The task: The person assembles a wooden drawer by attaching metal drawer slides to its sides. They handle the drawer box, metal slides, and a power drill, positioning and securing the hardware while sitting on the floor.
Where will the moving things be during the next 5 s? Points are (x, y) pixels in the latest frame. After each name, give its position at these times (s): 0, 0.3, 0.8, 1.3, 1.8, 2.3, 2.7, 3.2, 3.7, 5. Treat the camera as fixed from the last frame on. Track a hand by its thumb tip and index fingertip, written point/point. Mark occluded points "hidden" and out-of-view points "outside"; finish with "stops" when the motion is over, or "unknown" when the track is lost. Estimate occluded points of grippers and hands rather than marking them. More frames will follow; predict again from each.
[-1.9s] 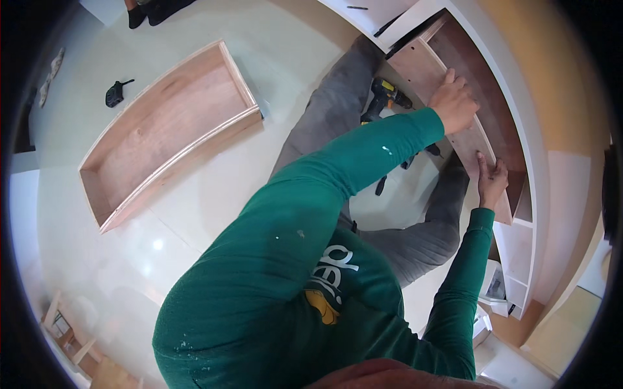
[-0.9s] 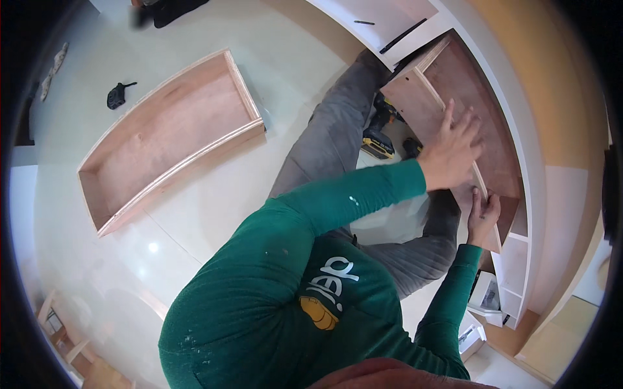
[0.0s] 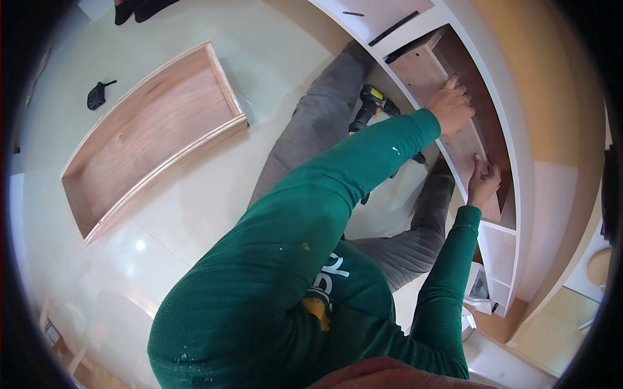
plywood drawer box: (458, 122) (459, 117) (461, 115) (455, 123) (460, 120) (466, 139) (469, 139) (465, 139) (458, 143) (460, 116)
left hand: (459, 121)/(464, 112) (461, 124)/(465, 114) (465, 125)/(467, 120) (462, 131)/(464, 126) (463, 136)/(470, 118) (458, 130)/(465, 112) (442, 134)/(437, 112) (422, 94)/(413, 76) (409, 100)/(396, 83) (427, 104)/(409, 97)
right hand: (477, 155)/(488, 155) (473, 160)/(485, 157) (475, 160)/(489, 158) (474, 170)/(489, 169) (471, 158)/(492, 157) (462, 145)/(484, 144) (463, 170)/(477, 175) (465, 163)/(469, 167) (455, 194)/(454, 189) (468, 130)/(486, 125)

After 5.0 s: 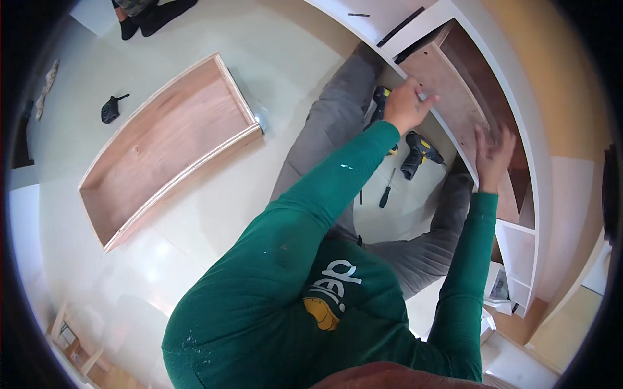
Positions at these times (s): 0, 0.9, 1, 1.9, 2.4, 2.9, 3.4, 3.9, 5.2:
plywood drawer box: (470, 112) (472, 118) (472, 119) (475, 111) (494, 155) (479, 133) (479, 132) (467, 134) (456, 161)
left hand: (436, 102)/(417, 95) (415, 82)/(404, 87) (415, 83)/(404, 89) (417, 76)/(405, 84) (383, 74)/(368, 69) (356, 93)/(346, 70) (359, 96)/(352, 75) (360, 89)/(352, 75) (390, 55)/(388, 63)
right hand: (479, 126)/(498, 120) (464, 110)/(478, 118) (464, 114)/(477, 122) (464, 107)/(482, 107) (484, 164)/(501, 163) (494, 156)/(502, 156) (490, 167)/(496, 169) (481, 192)/(489, 196) (508, 257)/(498, 247)

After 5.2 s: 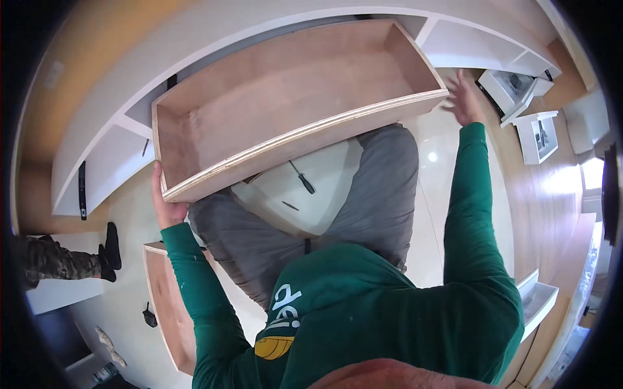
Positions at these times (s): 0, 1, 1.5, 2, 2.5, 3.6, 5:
plywood drawer box: (292, 102) (294, 85) (283, 89) (284, 87) (289, 98) (290, 128) (448, 183)
left hand: (154, 167)/(170, 156) (135, 167)/(151, 155) (132, 172)/(146, 161) (133, 172)/(147, 161) (135, 168)/(154, 156) (165, 169)/(183, 165) (423, 140)/(394, 136)
right hand: (454, 69)/(438, 75) (422, 74)/(404, 77) (418, 82)/(401, 84) (422, 83)/(408, 84) (404, 63)/(396, 73) (443, 78)/(431, 80) (506, 244)/(498, 244)

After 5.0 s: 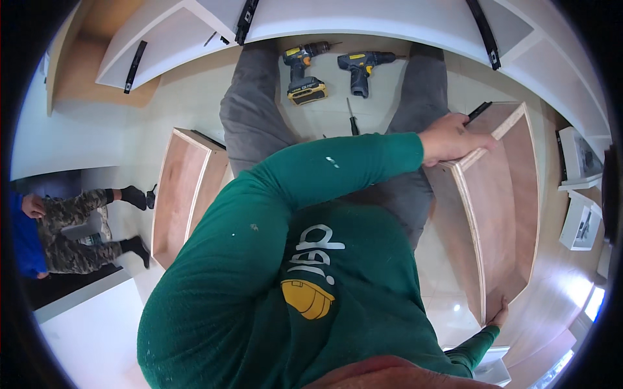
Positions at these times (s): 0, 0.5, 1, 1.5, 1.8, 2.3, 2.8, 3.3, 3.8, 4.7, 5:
plywood drawer box: (492, 204) (493, 215) (483, 200) (473, 196) (472, 197) (473, 200) (471, 202) (459, 202) (456, 183) stops
left hand: (494, 146)/(466, 126) (500, 165)/(465, 135) (452, 124)/(450, 144) (436, 123)/(436, 141) (430, 125)/(432, 142) (430, 144)/(435, 142) (421, 151)/(424, 138) (400, 142)/(405, 137) (263, 44)/(267, 7) (245, 48)/(246, 27) (243, 43)/(244, 31)
right hand: (506, 297)/(500, 292) (503, 305)/(497, 305) (510, 285)/(507, 286) (509, 279)/(505, 280) (510, 275)/(505, 276) (509, 274)/(506, 275) (508, 274)/(506, 275) (503, 273)/(506, 281) (551, 199)/(558, 200) (505, 74)/(501, 52) (504, 76)/(500, 55)

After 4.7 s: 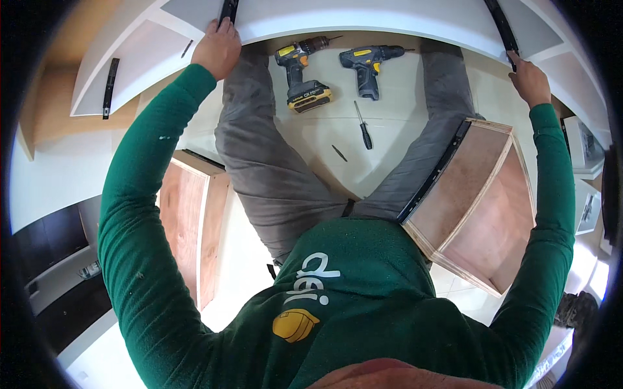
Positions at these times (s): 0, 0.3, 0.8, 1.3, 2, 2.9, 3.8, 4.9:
plywood drawer box: (482, 204) (482, 204) (482, 204) (482, 204) (482, 204) (488, 206) (475, 214) (535, 251)
left hand: (231, 58)/(229, 32) (229, 53)/(228, 38) (232, 77)/(231, 56) (266, 118)/(253, 103) (275, 112)/(255, 101) (449, 226)/(438, 158) (439, 200)/(418, 153) (492, 155)/(477, 126)
right hand: (515, 74)/(512, 51) (514, 75)/(510, 53) (515, 74)/(522, 48) (515, 78)/(526, 61) (556, 143)/(560, 138) (527, 269)/(510, 261) (499, 272)/(493, 277) (518, 258)/(522, 262)

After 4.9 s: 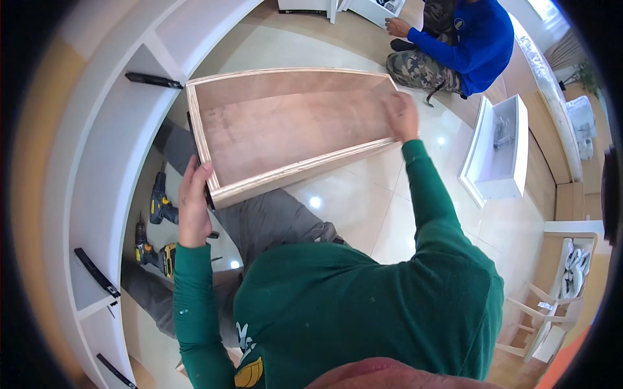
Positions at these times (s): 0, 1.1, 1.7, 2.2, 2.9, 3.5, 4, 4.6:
plywood drawer box: (292, 126) (296, 94) (286, 100) (259, 134) stops
drawer slide in plastic wrapper: hidden (260, 139) (260, 139) (254, 127) (165, 249) (182, 246) (180, 251) (189, 260)
left hand: (206, 164)/(202, 155) (160, 253)/(154, 246) (166, 266)/(159, 257) (169, 233)/(160, 220) (154, 265)/(140, 257) (168, 259)/(162, 256) (155, 248)/(159, 244) (196, 267)/(194, 280)
right hand: (382, 106)/(391, 99) (249, 98)/(257, 84) (245, 104)/(245, 87) (256, 138)/(261, 127) (186, 253)/(173, 237) (196, 258)/(189, 241) (164, 248)/(162, 245) (169, 247)/(184, 246)

